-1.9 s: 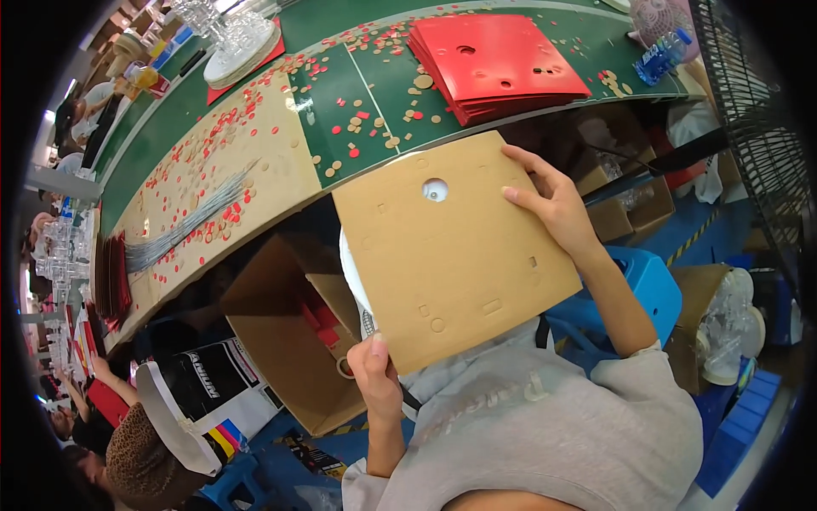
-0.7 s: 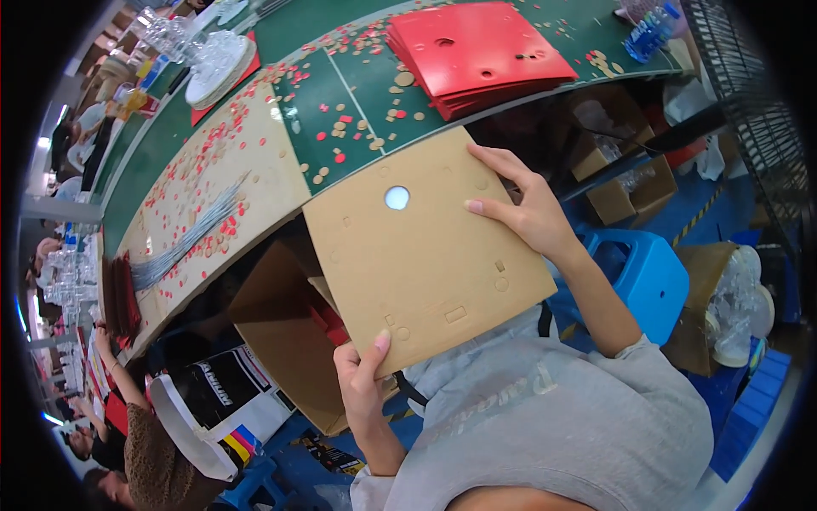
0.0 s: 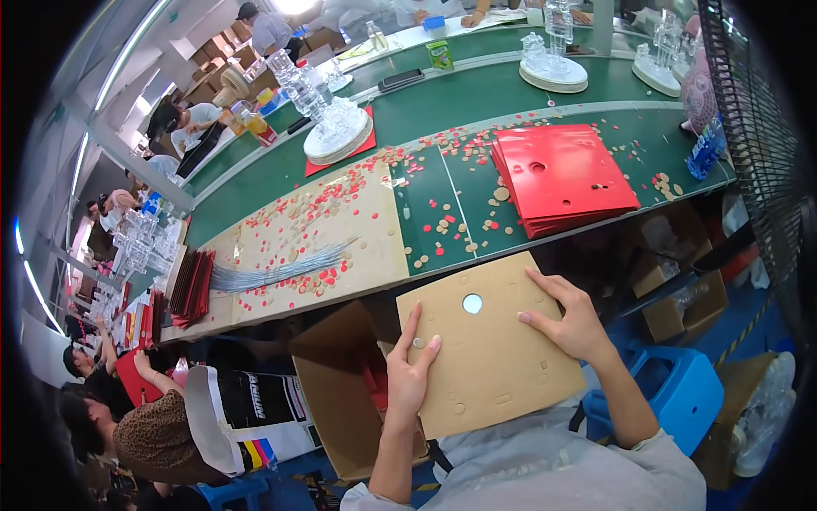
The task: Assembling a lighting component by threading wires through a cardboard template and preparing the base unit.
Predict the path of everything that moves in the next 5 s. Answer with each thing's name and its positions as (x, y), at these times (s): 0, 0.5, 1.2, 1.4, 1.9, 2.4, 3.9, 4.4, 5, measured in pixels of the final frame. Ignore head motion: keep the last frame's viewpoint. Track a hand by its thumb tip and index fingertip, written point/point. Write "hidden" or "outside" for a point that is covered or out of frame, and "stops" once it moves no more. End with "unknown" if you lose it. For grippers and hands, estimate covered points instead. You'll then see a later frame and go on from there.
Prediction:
left hand: (435, 337)/(418, 303) (405, 329)/(398, 309) (497, 397)/(482, 338) (509, 431)/(506, 373) (498, 412)/(468, 342) (441, 382)/(419, 337) (402, 393)/(427, 391) (434, 406)/(439, 396) (467, 406)/(449, 360)
right hand: (526, 317)/(530, 270) (507, 366)/(497, 317) (516, 353)/(513, 298) (528, 338)/(535, 282) (527, 397)/(526, 344) (538, 374)/(539, 343) stops

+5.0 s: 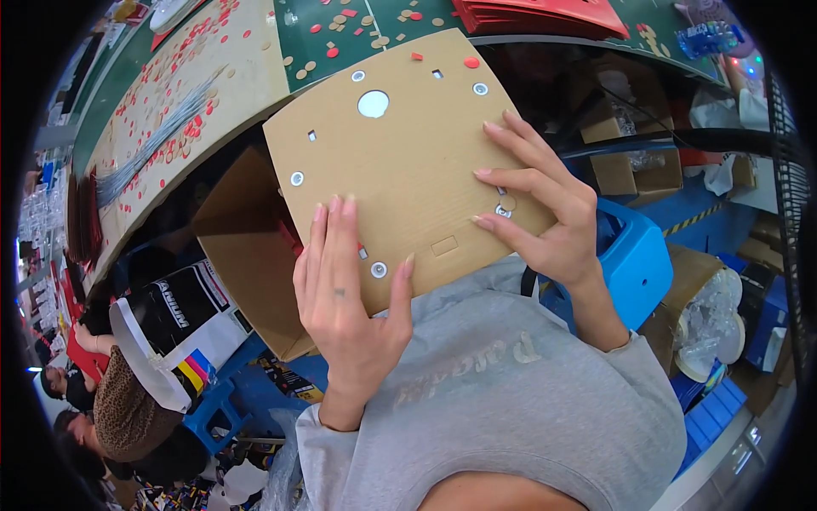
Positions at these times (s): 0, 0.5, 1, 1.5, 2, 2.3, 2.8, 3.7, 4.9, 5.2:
brown cardboard template with holes: (398, 172) (406, 171) (417, 166) (380, 189) (387, 178) (391, 169) (396, 171) (438, 166) (420, 162) (418, 164)
thin silver wire tie: hidden hidden hidden hidden hidden (191, 104) (269, 13) hidden (529, 212) (534, 216)
white round plastic base unit: (373, 105) (384, 105) (396, 98) (350, 132) (370, 117) (374, 105) (381, 106) (408, 99) (383, 106) (379, 108)
left hand: (391, 269)/(351, 206) (394, 261)/(338, 200) (403, 246)/(356, 189) (369, 228)/(344, 177) (378, 232)/(353, 194) (365, 223)/(343, 187) (421, 245)/(381, 189) (440, 270)/(454, 205) (438, 292)/(478, 225) (437, 298)/(475, 233)
right hand: (489, 216)/(485, 179) (517, 203)/(512, 185) (565, 181)/(560, 167) (405, 305)/(389, 293) (338, 116)/(348, 126) (245, 56)/(251, 50) outside (727, 319)/(732, 302) (535, 231)/(509, 201) (539, 241)/(510, 206)

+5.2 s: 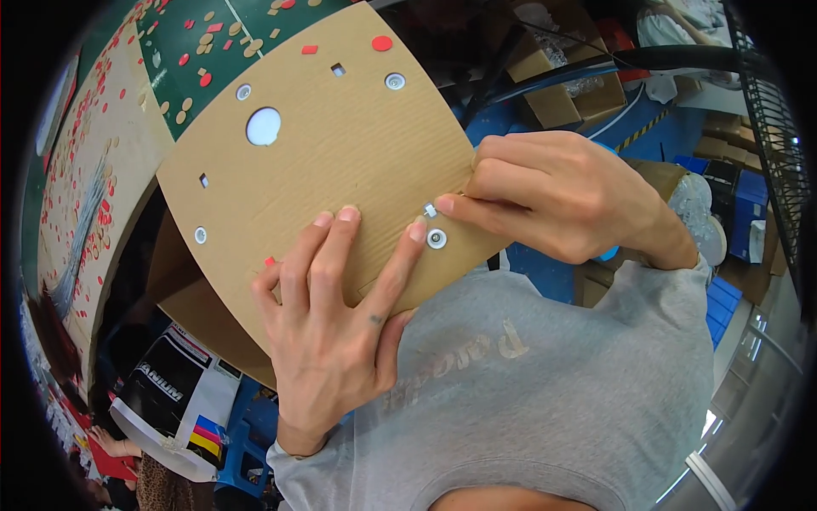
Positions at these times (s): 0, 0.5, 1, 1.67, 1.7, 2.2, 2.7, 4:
brown cardboard template with holes: (325, 176) (320, 167) (319, 174) (322, 190) (322, 194) (322, 195) (320, 191) (320, 204)
thin silver wire tie: (479, 195) (444, 187) (511, 158) (396, 212) (394, 216) (387, 230) (381, 227) (365, 251)
white round plastic base unit: (263, 126) (259, 117) (252, 140) (290, 94) (291, 94) (289, 94) (287, 90) (284, 103)
left hand: (396, 312)/(415, 236) (400, 302)/(391, 232) (386, 258)/(380, 234) (350, 319)/(302, 299) (361, 323)/(309, 302) (370, 324)/(320, 299) (370, 319)/(317, 294) (381, 323)/(289, 299)
right hand: (492, 220)/(447, 195) (495, 211)/(459, 185) (447, 279)/(421, 182) (397, 260)/(329, 243) (398, 260)/(328, 246) (429, 276)/(323, 256) (412, 278)/(317, 259) (420, 264)/(342, 242)

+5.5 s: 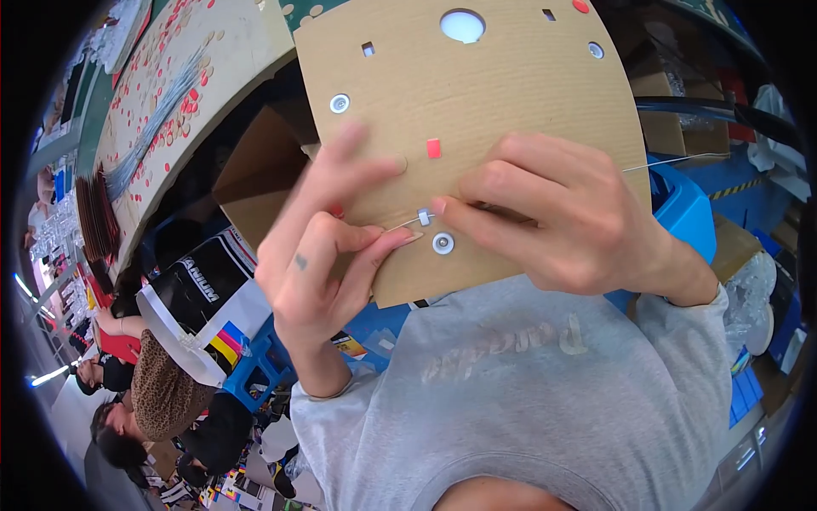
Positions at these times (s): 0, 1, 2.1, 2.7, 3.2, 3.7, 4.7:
brown cardboard template with holes: (470, 134) (446, 163) (478, 145) stops
thin silver wire tie: (511, 201) (471, 232) (613, 205) (624, 193) (593, 188) (602, 188) (619, 201)
white round plastic base unit: (462, 26) (433, 51) (448, 78) (452, 76) (435, 75) stops
left hand: (414, 226)/(363, 230) (349, 208)/(307, 205) (514, 254)/(527, 138) (514, 244)/(532, 135) (502, 249)/(521, 133) (500, 253)/(519, 133) (466, 216)/(500, 144)
right hand: (497, 239)/(460, 204) (503, 279)/(424, 243) (732, 76)/(721, 42) unknown

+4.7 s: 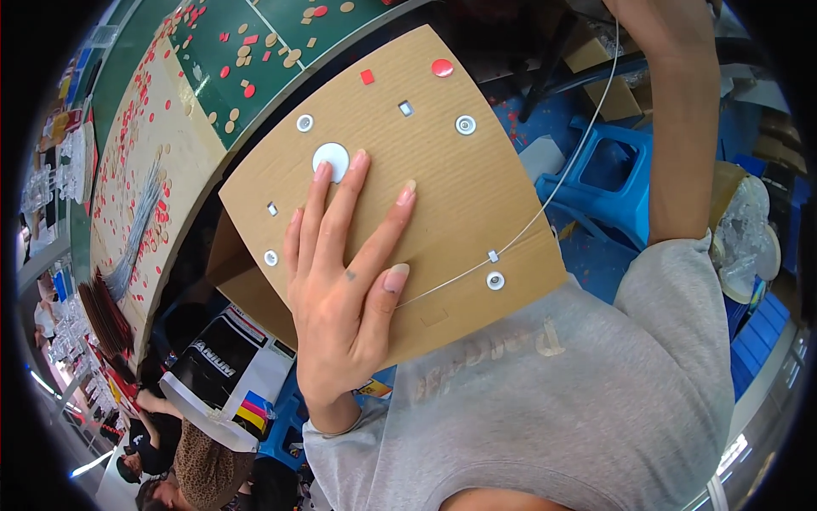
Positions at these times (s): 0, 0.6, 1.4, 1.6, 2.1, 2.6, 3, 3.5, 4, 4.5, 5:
brown cardboard template with holes: (389, 207) (393, 205) (402, 205) (398, 205) (394, 199) (394, 209) (401, 205) (399, 228) (394, 233) (388, 224) (392, 222)
thin silver wire tie: (539, 213) (556, 205) (561, 214) (558, 215) (556, 217) (562, 87) (441, 120) (532, 238) (533, 241) (529, 227) (530, 231)
white round plastic base unit: (331, 161) (336, 164) (370, 174) (366, 185) (367, 178) (369, 170) (370, 164) hidden hidden hidden hidden
left hand: (399, 271)/(410, 198) (422, 257)/(412, 168) (442, 248)/(423, 141) (431, 255)/(410, 147) (430, 247)/(368, 105) (391, 146)/(372, 138) (290, 220)/(274, 235) (307, 218)/(258, 155) (310, 217)/(259, 156) (301, 208)/(251, 150) (305, 207)/(256, 144)

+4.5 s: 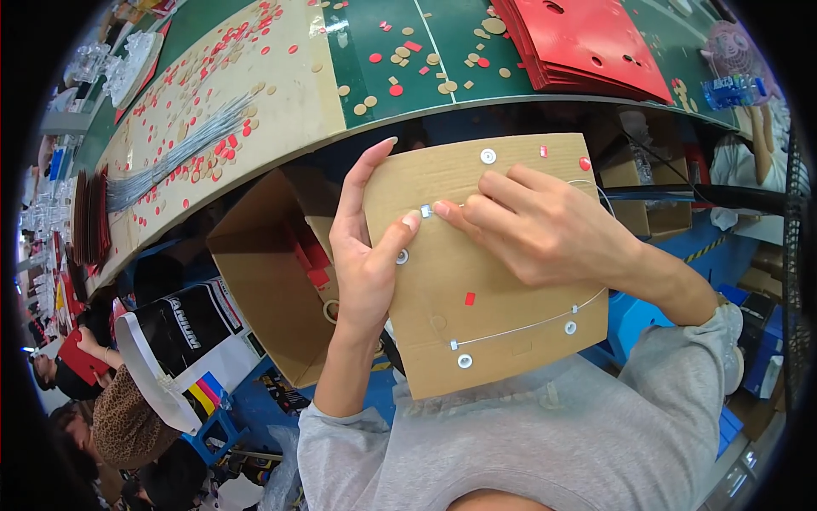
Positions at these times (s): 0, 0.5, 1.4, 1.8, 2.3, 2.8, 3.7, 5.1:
brown cardboard template with holes: (488, 262) (491, 262) (502, 263) (498, 255) (496, 258) (498, 245) (501, 273) (494, 273)
thin silver wire tie: (597, 294) (595, 297) (574, 305) (562, 193) (558, 193) (562, 199) (531, 198) (512, 358)
white round plastic base unit: hidden hidden hidden hidden (495, 200) (488, 181) (508, 198) (554, 277)
left hand: (417, 217)/(386, 142) (419, 218)/(392, 139) (425, 227)/(390, 146) (409, 212)/(419, 177) (391, 201)/(392, 214) (375, 190)/(379, 187) (378, 206)/(378, 184) (450, 209)/(453, 200)
right hand: (491, 240)/(441, 203) (498, 243)/(446, 202) (499, 227)/(471, 195) (489, 229)/(459, 202) (575, 286)/(598, 244) (561, 281)/(577, 245) (489, 268)/(471, 188) (501, 205)/(504, 199)

